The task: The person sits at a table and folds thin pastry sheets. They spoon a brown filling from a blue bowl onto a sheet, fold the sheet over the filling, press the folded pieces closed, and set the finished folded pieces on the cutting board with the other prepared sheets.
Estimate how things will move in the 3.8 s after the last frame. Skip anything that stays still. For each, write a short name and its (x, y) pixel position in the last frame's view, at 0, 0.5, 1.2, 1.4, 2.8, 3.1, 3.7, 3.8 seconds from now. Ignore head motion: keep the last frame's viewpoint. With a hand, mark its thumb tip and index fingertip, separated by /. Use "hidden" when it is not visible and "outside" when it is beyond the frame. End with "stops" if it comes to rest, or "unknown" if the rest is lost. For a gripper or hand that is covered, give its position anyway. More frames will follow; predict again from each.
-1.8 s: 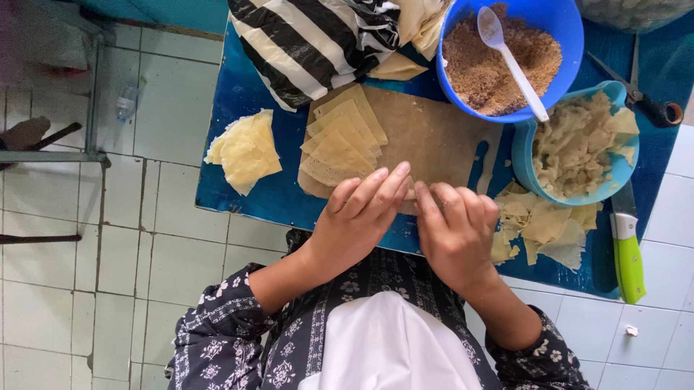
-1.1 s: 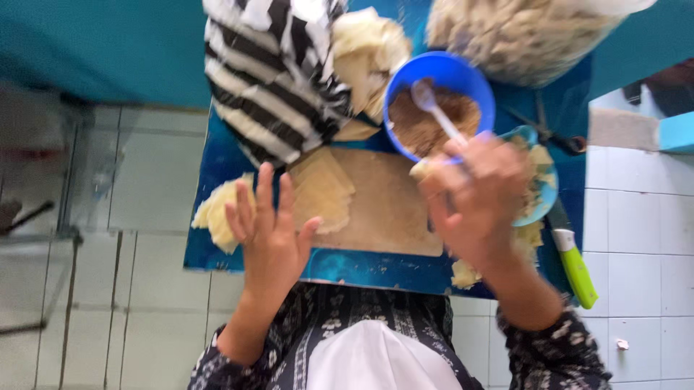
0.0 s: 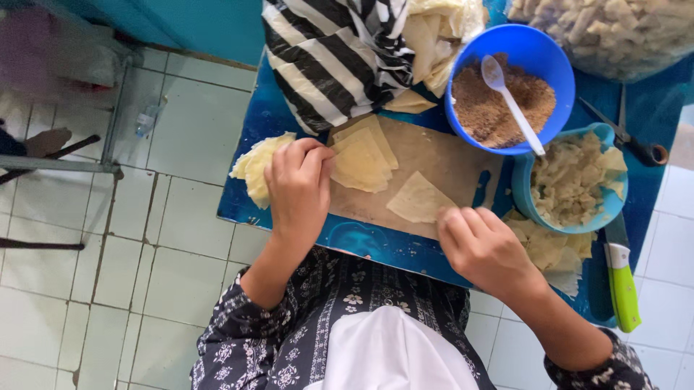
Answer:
white plastic spoon: (511, 103) (511, 103) (499, 89) (514, 95) (455, 243) (475, 234) (511, 103) (511, 103)
thin triangular pastry sheet: (419, 200) (442, 210) (439, 210) (434, 210) (430, 212) (431, 213) (434, 203) (430, 200)
left hand: (331, 162)/(330, 153) (407, 213)/(413, 208) (415, 212)/(416, 199) (412, 211)/(412, 204) (407, 215)/(412, 187) (414, 218)/(416, 186) (412, 211)/(416, 198) (413, 209)/(414, 200)
right hand: (451, 232)/(443, 212) (534, 170)/(552, 154) (518, 84)/(510, 85) (546, 89)/(529, 91) (470, 267)/(469, 259) (488, 254)/(493, 252) (501, 168)/(517, 165) (450, 216)/(462, 205)

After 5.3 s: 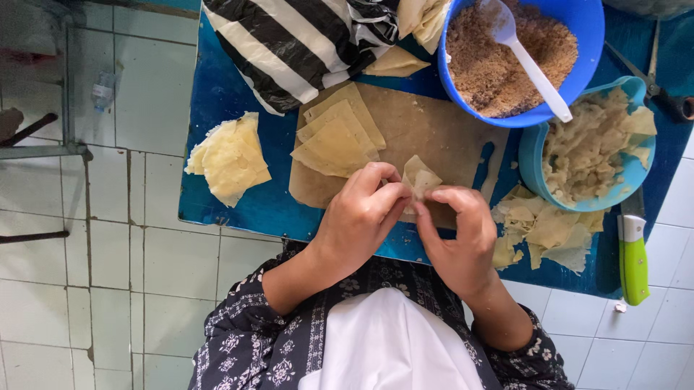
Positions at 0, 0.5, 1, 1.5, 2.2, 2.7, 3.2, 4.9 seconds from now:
left hand: (405, 201)/(405, 192) (397, 211)/(409, 194) (407, 223)/(407, 200) (409, 213)/(413, 198) (403, 203)/(406, 194) (390, 192)/(393, 174) (399, 210)/(414, 189) (290, 171)/(272, 136)
right hand: (420, 206)/(439, 196) (433, 215)/(429, 207) (431, 206)/(431, 198) (429, 201)/(436, 196) (430, 201)/(440, 190) (419, 206)/(426, 195) (430, 212)/(434, 191) unknown

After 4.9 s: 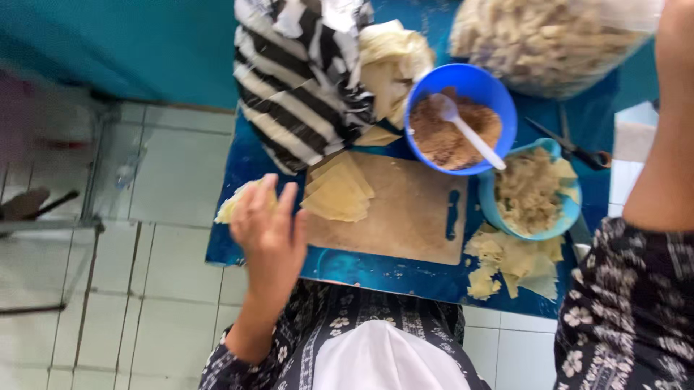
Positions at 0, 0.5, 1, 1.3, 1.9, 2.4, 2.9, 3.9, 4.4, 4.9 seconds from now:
white plastic spoon: (466, 130) (466, 130) (466, 130) (466, 130) (449, 128) (453, 145) (501, 155) (412, 253) (484, 189) (465, 129)
thin triangular pastry sheet: (335, 199) (334, 201) (395, 215) (402, 219) (408, 217) (407, 218) (399, 223) (378, 229) (381, 229) (379, 220)
left hand: (302, 210)/(291, 185) (308, 200)/(313, 184) (320, 224)/(321, 192) (376, 232)/(368, 212) (394, 214)/(387, 202) (391, 214)/(387, 208) (382, 225)/(387, 209) (360, 238)/(354, 206) (369, 237)/(363, 206) (368, 234)/(368, 221)

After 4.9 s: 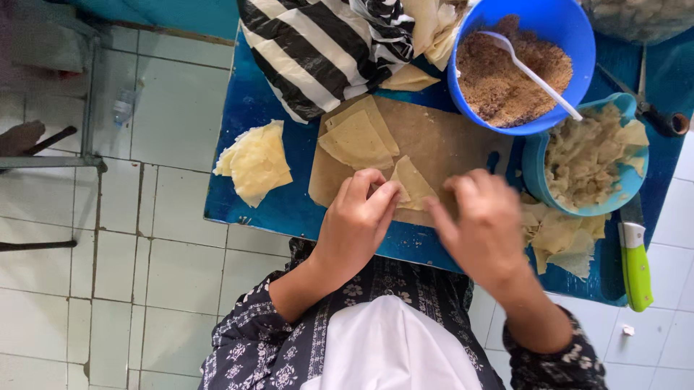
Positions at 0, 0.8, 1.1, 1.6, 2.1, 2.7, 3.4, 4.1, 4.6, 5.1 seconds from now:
thin triangular pastry sheet: hidden hidden hidden hidden hidden hidden hidden (373, 140) (356, 143) (418, 186)
left hand: (395, 200)/(396, 185) (390, 201)/(401, 179) (390, 207)/(394, 185) (400, 191)/(396, 181) (391, 195)/(392, 186) (389, 188)/(390, 166) (393, 198)/(398, 161) (351, 136)/(342, 99) (341, 112)/(336, 104) (337, 136)/(338, 108)
right hand: (441, 193)/(454, 186) (415, 195)/(414, 184) (418, 208)/(412, 191) (413, 195)/(417, 186) (412, 201)/(413, 190) (406, 204)/(413, 190) (414, 203)/(411, 177) outside (397, 188)/(380, 162) (447, 235)/(437, 207)

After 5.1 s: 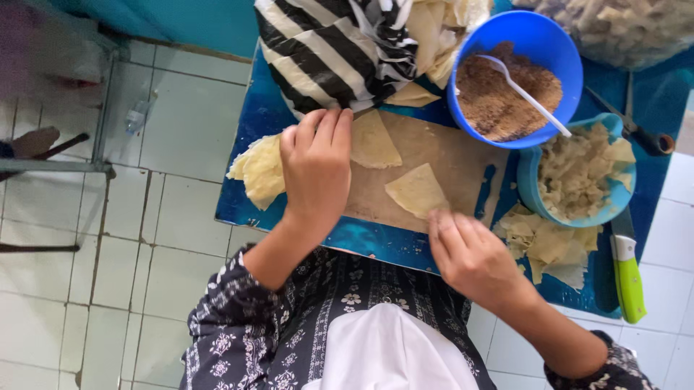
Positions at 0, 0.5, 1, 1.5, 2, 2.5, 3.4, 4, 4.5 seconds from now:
white plastic spoon: (525, 95) (523, 95) (512, 82) (564, 138) (442, 233) (555, 117) (534, 106) stops
thin triangular pastry sheet: (419, 193) (432, 201) (426, 197) (421, 197) (419, 201) (426, 201) (417, 184) stops
left hand: (345, 144)/(347, 118) (409, 196)/(408, 186) (402, 196)/(398, 194) (398, 201)/(395, 191) (394, 205)/(396, 190) (405, 204)/(412, 180) (404, 197)/(399, 190) (395, 204)/(405, 186) (406, 197)/(404, 190)
right hand: (445, 240)/(436, 213) (549, 132)/(576, 116) (553, 79)/(536, 81) (633, 152)/(602, 155) (467, 265)/(469, 257) (577, 144)/(576, 130) (438, 197)/(442, 184) (427, 214)/(420, 193) (422, 192)/(426, 190)

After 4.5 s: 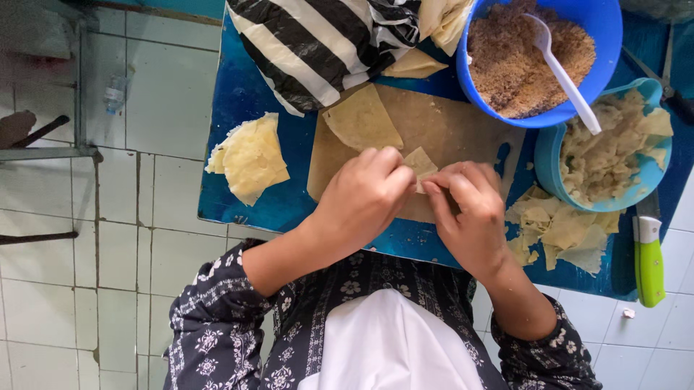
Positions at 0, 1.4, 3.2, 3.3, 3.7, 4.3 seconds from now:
thin triangular pastry sheet: (362, 120) (362, 120) (377, 127) (375, 126) (365, 128) (422, 184)
left hand: (410, 192)/(406, 184) (398, 199)/(411, 173) (358, 120)/(353, 116) (359, 117)/(355, 112) (353, 130)/(356, 116) (419, 177)/(413, 175)

